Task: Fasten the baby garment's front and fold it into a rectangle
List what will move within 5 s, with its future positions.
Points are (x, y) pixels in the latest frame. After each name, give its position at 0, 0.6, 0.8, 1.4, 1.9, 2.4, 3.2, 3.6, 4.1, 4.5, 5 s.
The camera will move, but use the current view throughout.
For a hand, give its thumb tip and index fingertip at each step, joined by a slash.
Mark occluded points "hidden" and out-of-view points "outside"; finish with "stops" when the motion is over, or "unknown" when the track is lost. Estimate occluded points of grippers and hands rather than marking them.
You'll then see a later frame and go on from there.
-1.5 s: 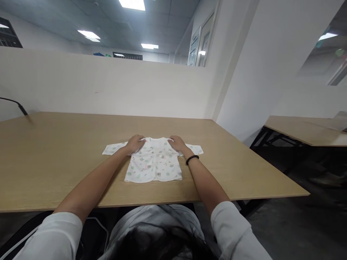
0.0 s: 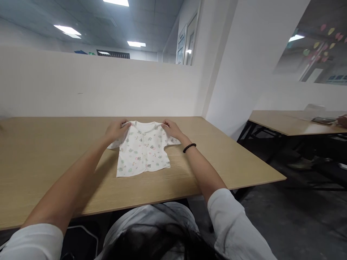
white patterned baby shirt: (143, 148) (143, 143) (144, 144) (142, 163) (146, 127) (147, 176) (149, 166) (148, 167) (147, 161) stops
left hand: (131, 124)/(129, 128) (128, 118)/(127, 120) (131, 120)/(128, 125) (119, 136)/(112, 139) (122, 113)/(119, 115) (120, 225)/(124, 209) (125, 166)/(119, 156) (144, 157)/(140, 149) (129, 171)/(130, 157) (112, 180)/(102, 178) (146, 187)/(146, 172)
right hand: (163, 126)/(164, 127) (163, 118)/(164, 120) (162, 120)/(164, 123) (180, 140)/(179, 141) (172, 116)/(171, 117) (178, 197)/(175, 193) (174, 163)/(174, 155) (151, 152)/(152, 144) (143, 158)/(145, 147) (144, 157)/(146, 146) (140, 153)/(138, 148)

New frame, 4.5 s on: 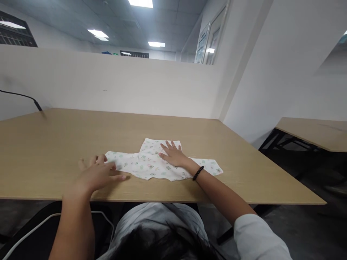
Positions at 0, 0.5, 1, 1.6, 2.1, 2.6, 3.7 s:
left hand: (128, 172)/(119, 168) (159, 184)/(159, 169) (138, 169)/(137, 158) (106, 159)/(96, 163) (108, 156)/(100, 150) (112, 154)/(109, 150) (116, 140)/(112, 144)
right hand: (158, 155)/(160, 144) (154, 150)/(152, 145) (171, 150)/(171, 143) (212, 164)/(216, 165) (212, 154)/(216, 151) (168, 148)/(165, 140) (163, 172)/(156, 169)

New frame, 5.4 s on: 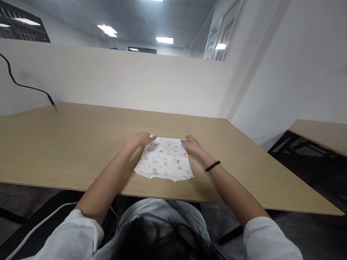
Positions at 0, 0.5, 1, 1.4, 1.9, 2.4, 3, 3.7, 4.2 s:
white patterned baby shirt: (164, 157) (164, 156) (164, 157) (164, 157) (163, 178) (167, 158) (166, 155) stops
left hand: (157, 139)/(150, 140) (156, 139)/(152, 138) (153, 140)/(150, 134) (144, 201)/(155, 169) (135, 199)/(149, 196) (150, 147)/(149, 149) (151, 147)/(146, 140) (160, 162)/(164, 152) (142, 148)/(142, 152)
right hand: (181, 141)/(183, 138) (182, 142)/(183, 139) (184, 142)/(184, 137) (187, 197)/(178, 171) (187, 201)/(174, 190) (180, 154)/(187, 160) (175, 150)/(176, 148) (170, 159)/(168, 149) (187, 147)/(187, 143)

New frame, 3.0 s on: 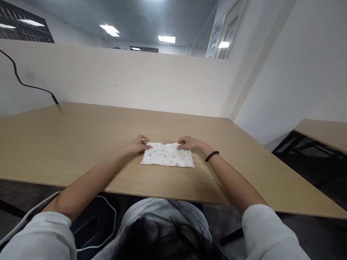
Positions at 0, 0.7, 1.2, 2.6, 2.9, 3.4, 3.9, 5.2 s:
left hand: (153, 147)/(148, 139) (162, 161)/(166, 151) (144, 147)/(144, 152) (146, 155)/(143, 153) (146, 154)/(142, 149) (148, 158)/(151, 148) (159, 152)/(154, 139) (161, 150)/(157, 142)
right hand: (178, 150)/(179, 148) (172, 159)/(170, 148) (189, 147)/(190, 143) (190, 164)/(192, 155) (190, 162)/(193, 153) (187, 165)/(187, 155) (178, 152)/(182, 140) (177, 148)/(182, 143)

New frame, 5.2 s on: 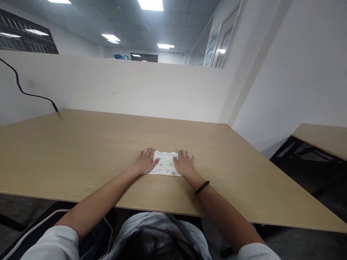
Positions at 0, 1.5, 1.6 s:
left hand: (159, 159)/(154, 150) (152, 153)/(151, 150) (152, 153)/(151, 150)

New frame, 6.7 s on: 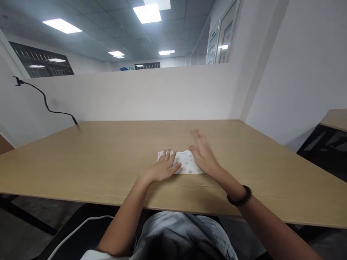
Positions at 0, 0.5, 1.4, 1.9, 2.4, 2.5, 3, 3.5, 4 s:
white patterned baby shirt: (182, 162) (182, 162) (222, 231) (225, 240) (227, 249) (226, 247) (187, 239) (185, 251) (183, 246)
left hand: (181, 162)/(175, 152) (171, 164)/(163, 154) (186, 232)/(190, 234) outside outside/(220, 255) outside/(217, 252) (188, 230)/(188, 217) (177, 248)/(182, 248) outside
right hand: (186, 148)/(186, 137) (184, 159)/(187, 151) (240, 215)/(233, 205) unknown

